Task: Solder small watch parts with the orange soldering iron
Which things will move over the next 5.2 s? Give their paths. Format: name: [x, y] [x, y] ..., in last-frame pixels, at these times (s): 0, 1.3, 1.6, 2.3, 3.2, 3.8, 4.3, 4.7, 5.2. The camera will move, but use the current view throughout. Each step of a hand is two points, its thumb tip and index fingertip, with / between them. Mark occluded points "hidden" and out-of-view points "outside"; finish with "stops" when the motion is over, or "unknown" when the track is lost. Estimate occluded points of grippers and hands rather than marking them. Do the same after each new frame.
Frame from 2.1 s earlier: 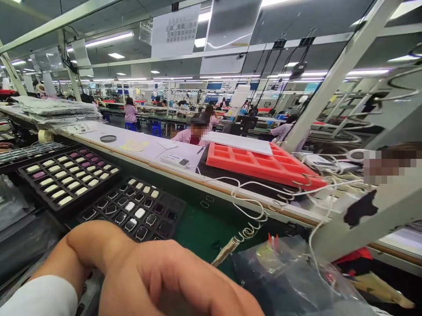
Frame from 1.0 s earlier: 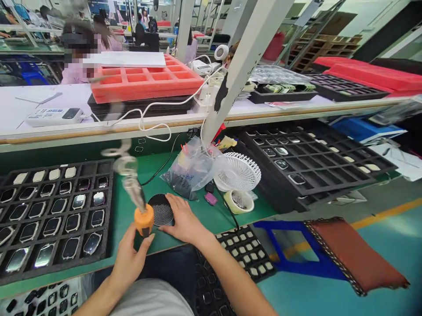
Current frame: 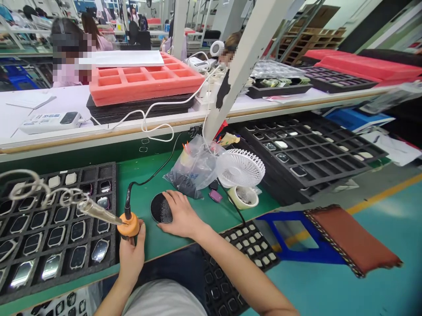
right hand: [159, 217]/[161, 196] [151, 214]/[153, 193] [153, 210]/[154, 191] [153, 225]/[158, 194] [155, 225]/[151, 205] [155, 225]/[148, 208] [158, 226]/[149, 210] [155, 219]/[154, 193] [153, 214]/[155, 194]

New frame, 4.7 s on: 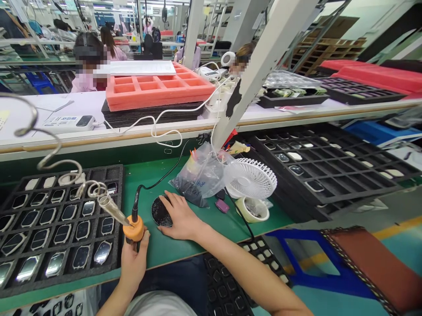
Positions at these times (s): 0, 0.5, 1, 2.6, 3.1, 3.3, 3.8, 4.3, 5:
orange electric screwdriver (soldering-iron-like tool): [134, 233] [135, 234] [134, 234] hidden hidden hidden [130, 226] [131, 229] [132, 229]
right hand: [159, 225]/[159, 197] [157, 219]/[160, 198] [156, 213]/[160, 192] [160, 233]/[166, 198] [173, 213]/[169, 199] [168, 222]/[168, 201] [153, 236]/[165, 202] [151, 232]/[162, 201] [155, 225]/[161, 198]

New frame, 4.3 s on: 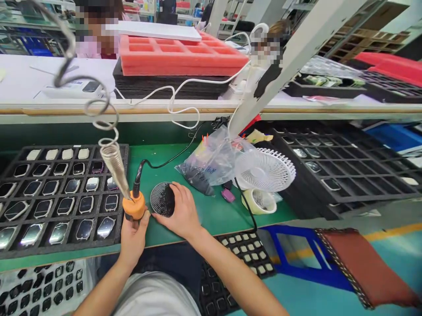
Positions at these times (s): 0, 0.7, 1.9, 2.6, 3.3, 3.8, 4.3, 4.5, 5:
round perforated screw tray: [162, 200] [165, 197] [163, 193] [170, 191] [166, 201] stops
right hand: [155, 214]/[169, 185] [160, 208]/[167, 182] [156, 209]/[169, 178] [163, 209]/[172, 178] [168, 220]/[160, 186] [167, 194]/[167, 183] [167, 192]/[168, 182] [169, 201]/[169, 187] [169, 204]/[170, 187]

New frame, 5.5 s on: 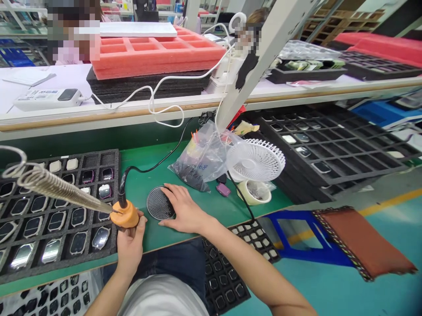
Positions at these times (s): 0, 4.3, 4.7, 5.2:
orange electric screwdriver (soldering-iron-like tool): [125, 218] [226, 235] [196, 195] [192, 199]
left hand: [143, 218]/[138, 212] [158, 217]/[156, 209] [151, 227]/[153, 219] [164, 219]/[171, 214]
right hand: [163, 224]/[161, 187] [224, 248]/[215, 222] [195, 205]/[191, 187] [188, 204]/[186, 192]

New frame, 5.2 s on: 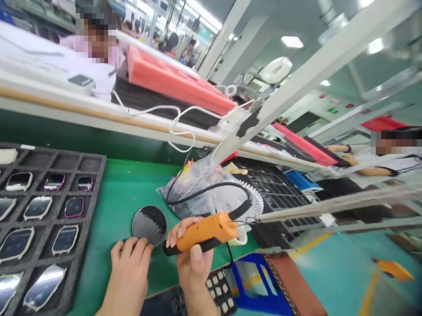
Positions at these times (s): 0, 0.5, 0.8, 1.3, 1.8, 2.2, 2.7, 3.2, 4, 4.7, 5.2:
orange electric screwdriver (soldering-iron-like tool): [201, 234] [214, 248] [199, 252] [187, 240] [181, 237] [180, 239] [171, 249] [160, 248] [173, 242] [178, 237] [173, 240]
cream smartwatch case: [127, 257] [126, 261] [131, 268] [132, 265] [132, 264] [134, 267] [134, 266] [134, 264] [132, 270] [136, 271] [138, 270]
left hand: [145, 253]/[154, 247] [123, 270]/[132, 255] [129, 277]/[138, 264] [129, 279]/[142, 262] [128, 278]/[143, 262] [131, 280]/[144, 266] [133, 279]/[144, 265] [133, 275]/[143, 264] [134, 281]/[142, 262] [133, 289]/[144, 268] [138, 286]/[146, 268]
right hand: [198, 240]/[193, 223] [223, 264]/[205, 234] [205, 269]/[190, 236] [200, 256]/[184, 228] [194, 248]/[178, 227] [190, 239]/[181, 228] [186, 255]/[175, 239] [168, 249]/[153, 260] [184, 250]/[170, 228] [202, 252]/[172, 225] [179, 253]/[176, 230]

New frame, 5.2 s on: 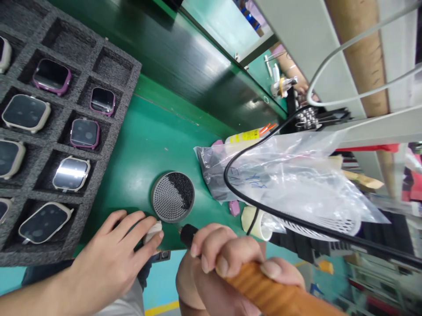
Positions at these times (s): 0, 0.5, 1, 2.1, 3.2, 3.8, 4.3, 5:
orange electric screwdriver (soldering-iron-like tool): [254, 283] [229, 276] hidden [239, 263] [219, 272] [206, 275] [252, 276] [238, 264]
right hand: outside/[266, 267] [254, 306]/[237, 266] unknown

